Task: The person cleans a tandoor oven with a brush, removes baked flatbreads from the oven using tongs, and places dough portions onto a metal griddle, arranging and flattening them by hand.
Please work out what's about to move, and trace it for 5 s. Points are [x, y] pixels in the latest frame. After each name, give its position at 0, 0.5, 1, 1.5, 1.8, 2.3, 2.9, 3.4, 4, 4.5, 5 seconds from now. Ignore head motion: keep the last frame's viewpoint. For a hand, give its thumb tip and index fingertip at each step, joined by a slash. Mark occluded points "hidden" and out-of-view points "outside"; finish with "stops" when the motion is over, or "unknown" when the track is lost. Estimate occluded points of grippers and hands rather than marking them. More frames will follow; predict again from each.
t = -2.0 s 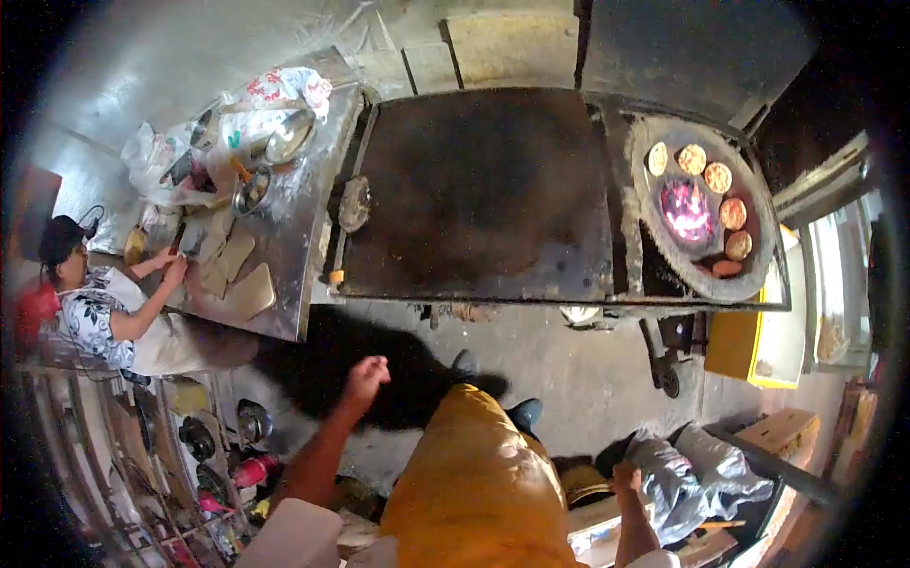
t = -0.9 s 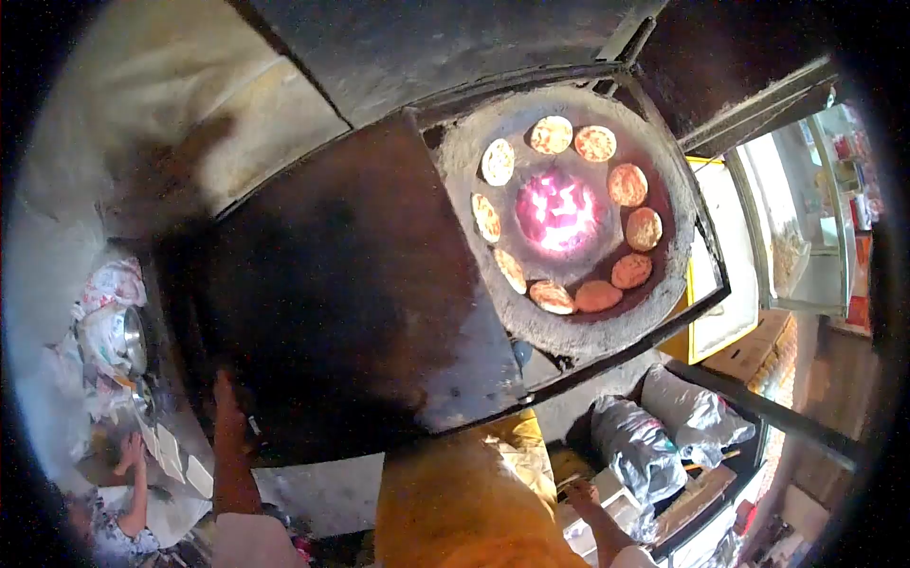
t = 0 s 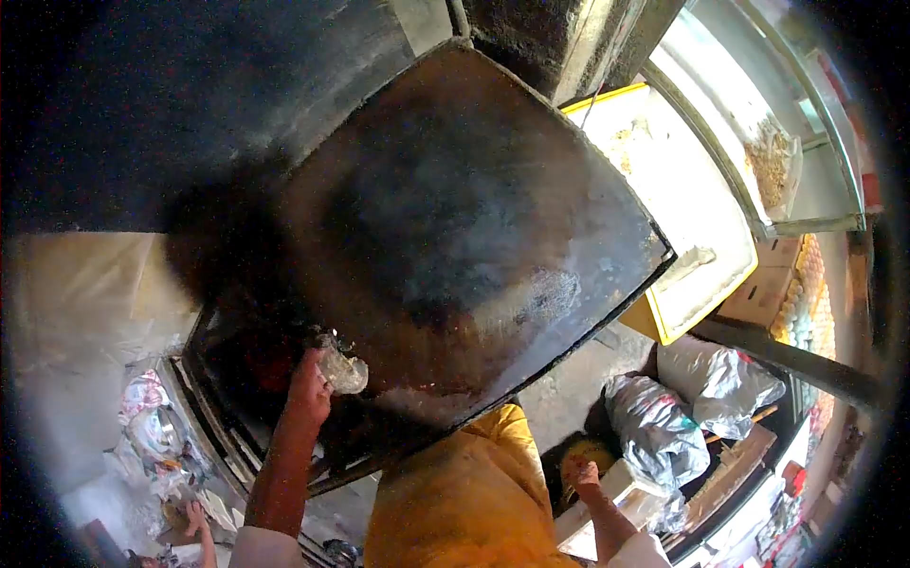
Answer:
dark metal griddle plate: [462, 234] [391, 273] stops
flat square dough piece: hidden hidden hidden hidden [202, 500] [202, 500] [203, 499] [250, 503] [317, 290] [319, 218] [319, 218]
left hand: [316, 350]/[324, 348] [306, 430]/[308, 412] [329, 530]/[308, 509] [270, 530]/[288, 530] [243, 531]/[249, 530] [215, 512]/[210, 512] [205, 509]/[202, 505] [221, 525]/[213, 507] [224, 360]/[227, 328] [258, 508]/[229, 477] [221, 522]/[218, 520]
right hand: [567, 463]/[563, 463] [531, 480]/[531, 475] [336, 553]/[289, 522] [350, 543]/[351, 536] [474, 519]/[483, 516] [414, 548]/[421, 548] [391, 551]/[397, 554] [237, 521]/[245, 504] [251, 331]/[264, 291] [227, 453]/[225, 451] [238, 528]/[256, 523]

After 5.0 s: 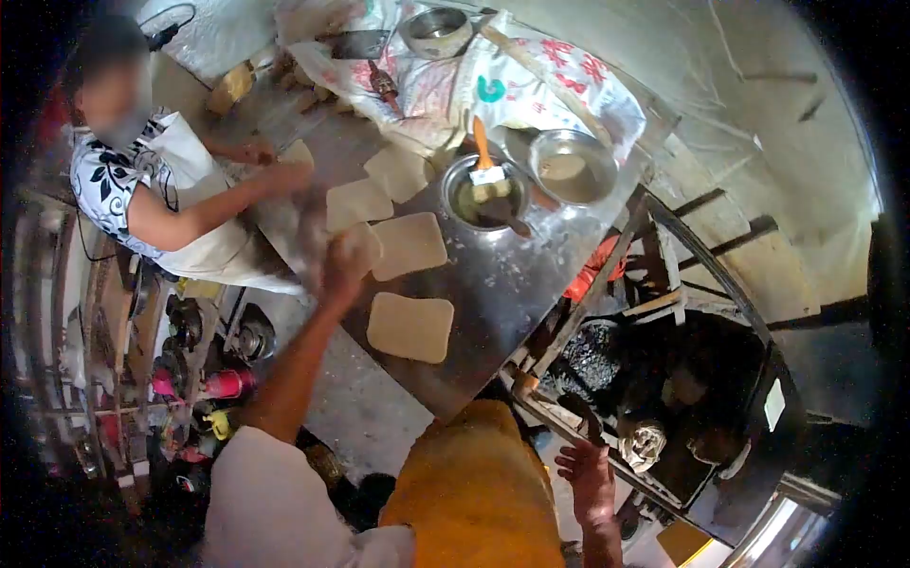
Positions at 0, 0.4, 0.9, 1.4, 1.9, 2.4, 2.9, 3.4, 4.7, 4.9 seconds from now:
flat square dough piece: [357, 203] [364, 203] [511, 283] [697, 474] [780, 434] stops
flat square dough piece: [363, 250] [363, 250] [363, 250] [363, 250] [363, 250] [363, 250] [347, 244] [363, 237] [754, 437] [753, 430]
left hand: [357, 246]/[349, 233] [338, 193]/[332, 193] [526, 268]/[533, 245] [721, 458]/[720, 451] [707, 457]/[702, 452] [447, 381]/[449, 386] [317, 234]/[311, 226] [353, 224]/[348, 218] [658, 476]/[659, 467] [625, 484]/[625, 476]
right hand: [613, 451]/[577, 441] [563, 458]/[560, 451] [571, 412]/[576, 386] [726, 494]/[730, 484] [769, 463]/[774, 458] [685, 480]/[680, 476] [583, 496]/[587, 489] [560, 478]/[570, 464] [756, 450]/[764, 434] [756, 438]/[763, 426]

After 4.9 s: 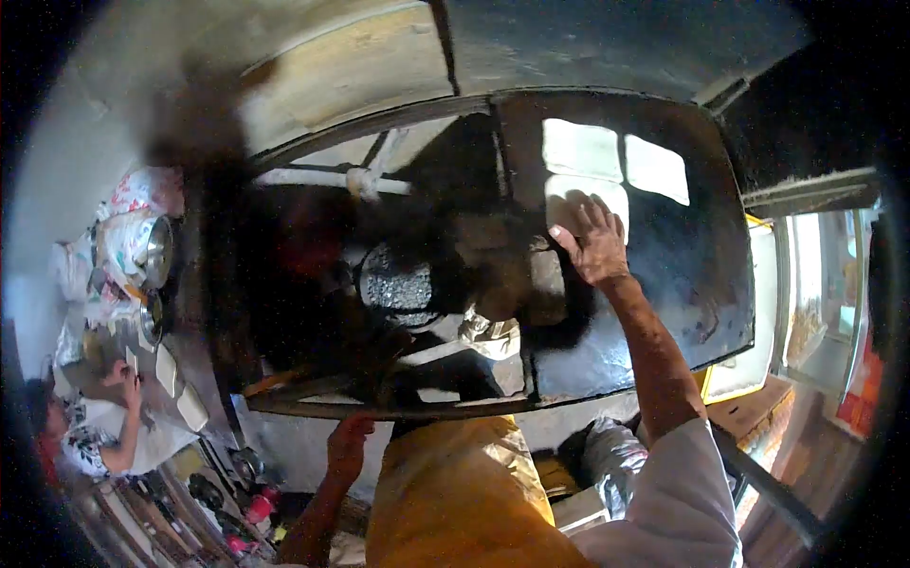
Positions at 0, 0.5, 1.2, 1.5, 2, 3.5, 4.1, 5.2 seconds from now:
flat square dough piece: [586, 207] [569, 200] [588, 205] stops
flat square dough piece: [192, 408] [192, 408] [187, 410] [311, 442] [659, 253] [665, 205] stops
flat square dough piece: hidden hidden hidden hidden hidden [170, 367] [197, 385] [659, 290]
left hand: [362, 429]/[366, 417] [230, 461]/[236, 453] [185, 417]/[185, 413] [273, 443]/[284, 421] [546, 355]/[556, 314] [168, 383]/[166, 385] [184, 410]/[180, 386] [478, 413]/[484, 393]
right hand: [552, 232]/[573, 197] [558, 228]/[552, 202] [291, 472]/[294, 455] [328, 438]/[334, 419] [702, 269]/[705, 266] [282, 470]/[280, 453] [243, 437]/[259, 407] [638, 261]/[670, 237]

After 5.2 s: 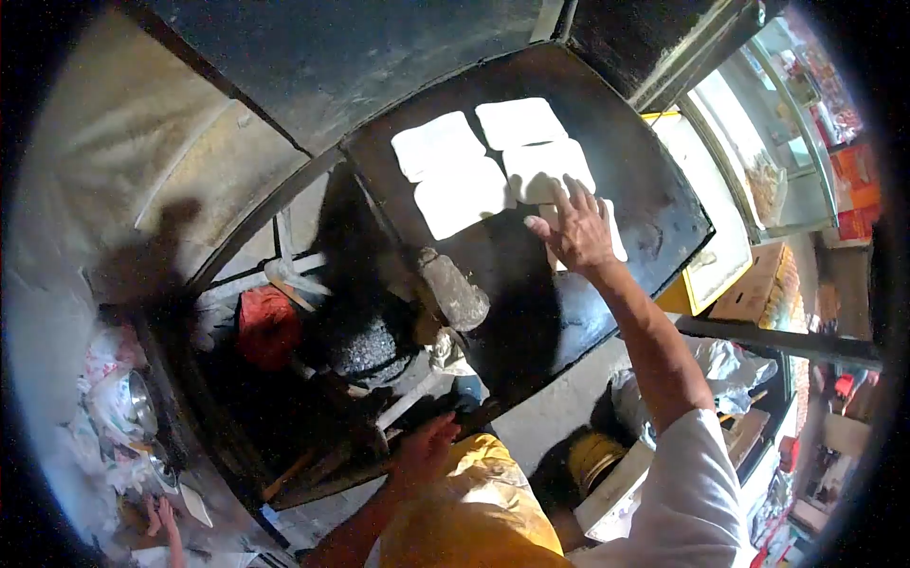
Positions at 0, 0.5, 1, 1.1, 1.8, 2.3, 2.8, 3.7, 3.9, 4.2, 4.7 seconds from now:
flat square dough piece: [464, 196] [464, 196] [464, 196] [464, 196] [464, 196] [464, 196] [464, 196] [467, 173] stops
flat square dough piece: [583, 234] [580, 235] [584, 195] [572, 186] [576, 197] [576, 197] [576, 197] [576, 197] [576, 189] stops
flat square dough piece: [195, 504] [195, 504] [199, 502] [200, 502] [206, 499] [249, 522] [514, 295] [505, 237] stops
left hand: [449, 436]/[449, 415] [421, 461]/[422, 437] [374, 485]/[370, 464] [317, 494]/[315, 478] [195, 513]/[198, 512] [216, 526]/[211, 511] [405, 400]/[392, 355] [478, 235]/[468, 188] [476, 233]/[468, 188] [420, 355]/[410, 310] [207, 514]/[208, 508]
right hand: [527, 221]/[554, 179] [557, 236]/[580, 198] [544, 232]/[555, 199] [511, 229]/[527, 193] [300, 545]/[295, 529] [259, 519]/[265, 495] [559, 284]/[561, 273] [514, 260]/[529, 214] [535, 241]/[557, 198] [486, 285]/[487, 253] outside

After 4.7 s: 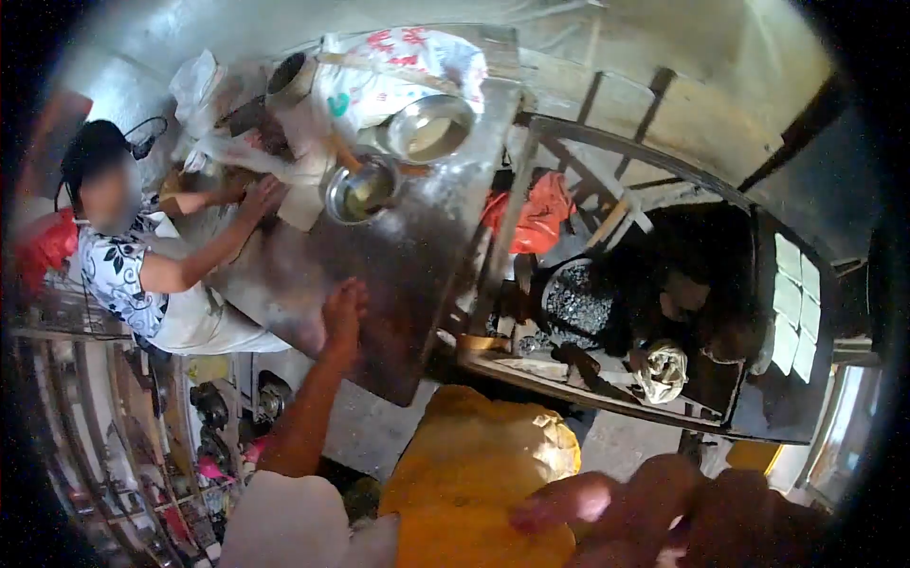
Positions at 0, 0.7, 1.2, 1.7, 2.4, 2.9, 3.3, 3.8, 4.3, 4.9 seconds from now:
flat square dough piece: [300, 206] [300, 206] [303, 204] [502, 354] [790, 397] [789, 393] [795, 396] [785, 393] stops
left hand: [354, 286]/[358, 281] [301, 206]/[297, 197] [292, 202]/[290, 199] [471, 335]/[498, 307] [726, 429]/[724, 413] [646, 430]/[645, 417] [634, 431]/[637, 416] [627, 433]/[627, 418] [621, 433]/[609, 424] [610, 445]/[608, 430]
right hand: [731, 520]/[624, 458] [218, 352]/[260, 223] [451, 330]/[462, 323] [537, 361]/[527, 347] [800, 413]/[805, 411] [773, 403]/[783, 391] [789, 368]/[801, 357] [793, 375]/[806, 369] [787, 331]/[801, 317] [787, 386]/[798, 380]

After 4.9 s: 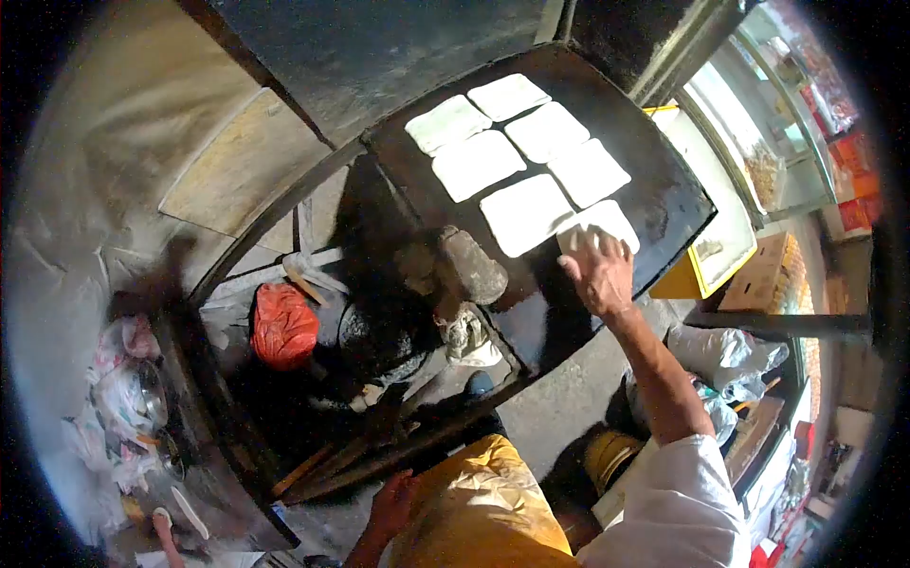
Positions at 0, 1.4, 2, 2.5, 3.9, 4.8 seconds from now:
flat square dough piece: [526, 214] [526, 214] [526, 214] [526, 214] [514, 207] [511, 194]
left hand: [415, 488]/[410, 472] [481, 538]/[481, 518] [587, 390]/[585, 344] [614, 300]/[616, 258] [599, 231]/[600, 184] [405, 491]/[399, 493]
right hand: [560, 258]/[581, 224] [557, 553]/[554, 552] [595, 522]/[592, 523] [610, 501]/[607, 501] [612, 469]/[608, 475] [592, 506]/[597, 506]

